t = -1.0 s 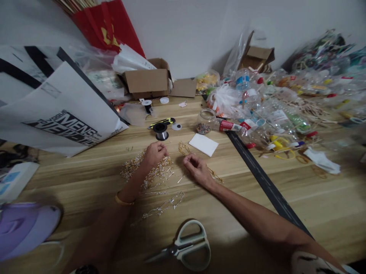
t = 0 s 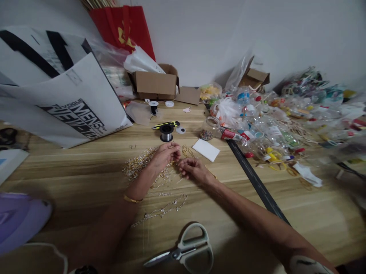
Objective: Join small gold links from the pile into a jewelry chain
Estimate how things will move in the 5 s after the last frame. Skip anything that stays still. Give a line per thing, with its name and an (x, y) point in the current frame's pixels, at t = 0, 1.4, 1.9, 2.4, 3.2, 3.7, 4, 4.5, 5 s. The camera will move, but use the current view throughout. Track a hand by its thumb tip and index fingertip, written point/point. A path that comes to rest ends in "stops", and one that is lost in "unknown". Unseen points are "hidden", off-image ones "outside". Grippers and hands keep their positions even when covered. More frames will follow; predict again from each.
small gold link piece: (179, 162) (183, 182) (185, 181) (185, 181) (190, 180) (191, 182) (190, 181) (188, 184) (191, 181)
left hand: (182, 149)/(179, 147) (190, 175)/(187, 177) (189, 176)/(187, 178) (191, 176)/(188, 178) (192, 179)/(189, 181) stops
right hand: (180, 165)/(181, 168) (188, 165)/(185, 166) (190, 168)/(187, 167) (190, 176)/(187, 175) (192, 177)/(191, 178) (195, 172)/(195, 175) (195, 172)/(194, 175) (191, 177)/(190, 177) (194, 173)/(194, 176)

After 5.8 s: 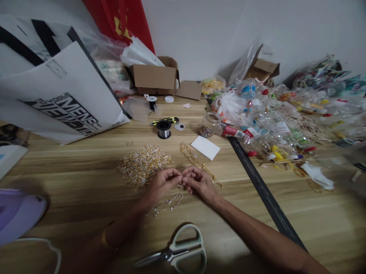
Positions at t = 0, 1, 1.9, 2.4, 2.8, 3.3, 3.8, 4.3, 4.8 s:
beaded gold link chain: (167, 204) (167, 204) (167, 204) (167, 204) (167, 204) (167, 204) (167, 204) (167, 204) (175, 205)
small gold link piece: (181, 184) (182, 180) (181, 182) (182, 182) (182, 182) (181, 182) (182, 182) (186, 179) (187, 178)
left hand: (183, 178)/(182, 181) (183, 177)/(181, 177) (184, 176)/(180, 178) (184, 177)/(181, 178) (183, 177)/(182, 179) (183, 176)/(181, 178) (183, 178)/(181, 180) (181, 179)/(183, 178) (182, 193)/(180, 198)
right hand: (183, 179)/(183, 176) (186, 174)/(187, 177) (183, 177)/(184, 179) (183, 177)/(184, 179) (186, 174)/(186, 177) (183, 177)/(184, 178) (185, 177)/(185, 178) (189, 173)/(190, 176) (189, 173)/(190, 176)

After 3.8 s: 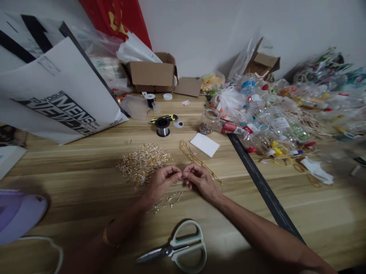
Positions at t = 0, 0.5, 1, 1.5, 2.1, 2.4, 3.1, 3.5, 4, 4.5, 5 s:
beaded gold link chain: (167, 201) (167, 201) (174, 202) (159, 204) (162, 196) (163, 193) stops
left hand: (182, 175)/(181, 178) (181, 177)/(182, 175) (181, 190)/(179, 195) (178, 185)/(179, 185) (180, 178)/(178, 178) (180, 178)/(179, 177) (179, 175)/(178, 177) (178, 173)/(176, 174) (178, 173)/(178, 175) (179, 175)/(180, 175) (180, 177)/(180, 175)

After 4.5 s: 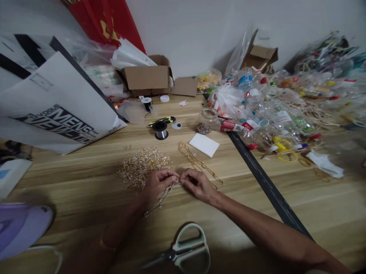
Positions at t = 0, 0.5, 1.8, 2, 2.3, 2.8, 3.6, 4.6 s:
right hand: (182, 181)/(183, 184) (182, 181)/(182, 183) (181, 182)/(182, 184) (181, 183)/(182, 184) (181, 180)/(181, 182) (185, 174)/(187, 175) (180, 184)/(182, 183) (183, 180)/(184, 183)

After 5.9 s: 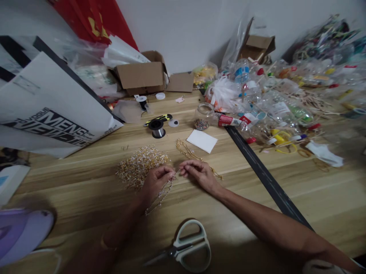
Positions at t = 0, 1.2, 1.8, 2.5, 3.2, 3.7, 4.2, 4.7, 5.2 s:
beaded gold link chain: (162, 194) (165, 196) (165, 197) (164, 196) (166, 195) (170, 192) (165, 196) stops
left hand: (175, 174)/(174, 177) (180, 180)/(181, 182) (181, 181)/(180, 183) (179, 176)/(178, 181) (181, 182)/(179, 181) (182, 182)/(180, 182) (179, 175)/(179, 180) (177, 172)/(177, 178) (176, 171)/(177, 177)
right hand: (186, 167)/(181, 167) (180, 181)/(178, 180) (180, 178)/(180, 177) stops

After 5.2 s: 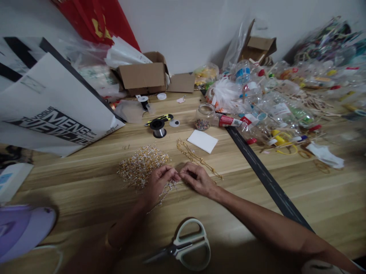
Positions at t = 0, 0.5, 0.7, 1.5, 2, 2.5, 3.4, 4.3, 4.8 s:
beaded gold link chain: (164, 194) (170, 191) (170, 190) (164, 193) stops
left hand: (176, 170)/(177, 176) (181, 177)/(177, 182) (179, 174)/(176, 184) (179, 176)/(176, 178) (180, 178)/(177, 179) (179, 176)/(176, 178) (177, 175)/(175, 177) stops

